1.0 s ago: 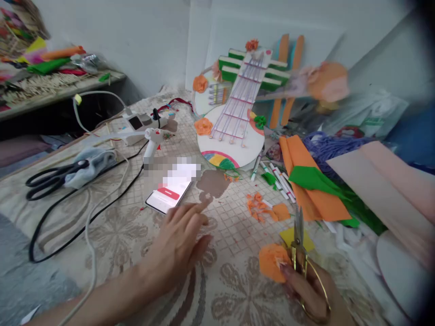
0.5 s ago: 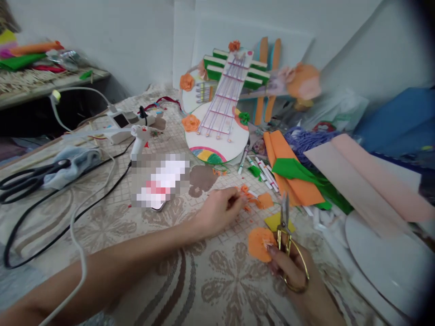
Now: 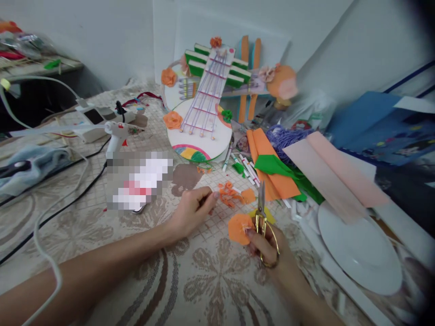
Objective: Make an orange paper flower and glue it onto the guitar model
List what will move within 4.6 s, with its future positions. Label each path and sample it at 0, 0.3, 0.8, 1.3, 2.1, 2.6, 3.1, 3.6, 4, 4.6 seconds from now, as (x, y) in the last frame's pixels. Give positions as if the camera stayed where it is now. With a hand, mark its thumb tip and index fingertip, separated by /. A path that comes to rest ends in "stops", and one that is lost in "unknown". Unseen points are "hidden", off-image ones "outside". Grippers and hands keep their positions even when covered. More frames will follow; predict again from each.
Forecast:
orange paper flower: (241, 228) (234, 213) (230, 219) (234, 217) (227, 223) (226, 228) (226, 220) (225, 217) (220, 209) (216, 204)
gold-handled scissors: (261, 220) (253, 206) (251, 211) (257, 211) (249, 213) (250, 213) (252, 214) (250, 214) (256, 235) (243, 261)
left hand: (218, 194)/(211, 211) (220, 196)/(222, 202) (224, 217)/(218, 224) (209, 196)/(199, 217) (221, 217)/(215, 228) (225, 225)/(220, 233) (232, 235)/(230, 231) (226, 228)/(222, 229) (217, 218)/(210, 223) (219, 213)/(211, 216)
right hand: (246, 230)/(252, 239) (241, 214)/(245, 224) (238, 219)/(242, 229) (242, 218)/(246, 226) (235, 224)/(239, 232) (237, 223)/(237, 229) (238, 224)/(238, 228) (235, 223)/(236, 228) (257, 243)/(244, 252) (239, 271)/(244, 290)

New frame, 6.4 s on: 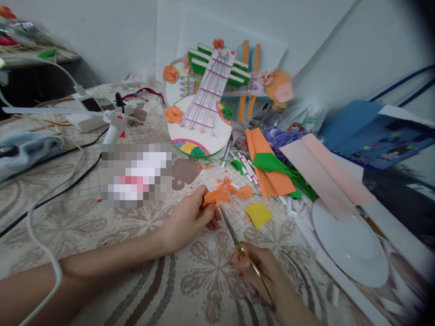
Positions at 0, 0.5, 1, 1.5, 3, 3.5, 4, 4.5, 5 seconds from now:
orange paper flower: (217, 197) (217, 196) (217, 197) (217, 196) (217, 196) (229, 223) (230, 231) (230, 234) (231, 225)
gold-handled scissors: (240, 250) (240, 249) (240, 249) (240, 249) (245, 247) (255, 216) (252, 219) (253, 220) (258, 218)
left hand: (219, 205)/(212, 208) (218, 205)/(211, 208) (218, 205)/(212, 208) (219, 205)/(212, 208) (221, 204)/(216, 206) (231, 230)/(228, 233) (232, 236)/(224, 241) (232, 239)/(223, 243) (238, 244)/(235, 237)
right hand: (239, 257)/(242, 279) (238, 255)/(241, 277) (237, 254)/(241, 277) (239, 252)/(242, 276) (248, 254)/(244, 274) (241, 226)/(240, 230) (236, 233)/(241, 236) (239, 232)/(241, 238) (240, 228)/(242, 234)

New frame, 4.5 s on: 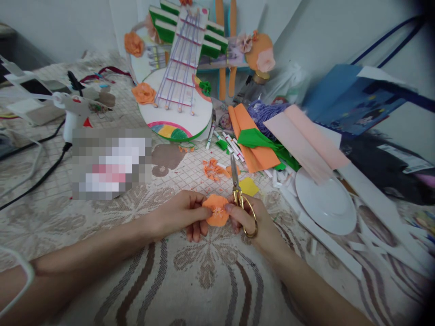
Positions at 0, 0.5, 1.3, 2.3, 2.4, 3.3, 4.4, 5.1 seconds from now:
orange paper flower: (216, 210) (216, 202) (207, 185) stops
gold-handled scissors: (238, 195) (242, 192) (243, 214) (237, 223) stops
left hand: (218, 214)/(210, 220) (223, 218)/(221, 212) (206, 193)/(203, 199) (205, 187)/(199, 194) (204, 188)/(198, 194) stops
right hand: (225, 207)/(228, 212) (226, 203)/(228, 208) (244, 223)/(239, 237) (230, 231)/(245, 246) (230, 233)/(246, 246) (231, 231)/(244, 244) (232, 231)/(244, 244) (230, 228)/(244, 243)

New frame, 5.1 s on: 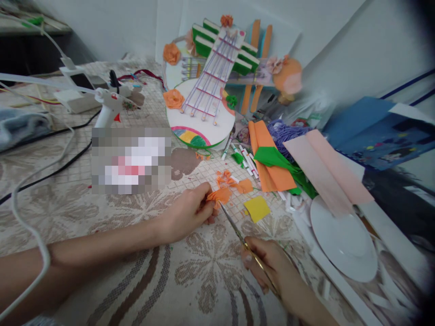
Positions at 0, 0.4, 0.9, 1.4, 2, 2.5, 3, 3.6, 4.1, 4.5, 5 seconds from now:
right hand: (238, 249)/(251, 269) (238, 249)/(251, 269) (246, 253)/(250, 273) (240, 255)/(252, 273) (241, 253)/(254, 273) (239, 252)/(253, 270) stops

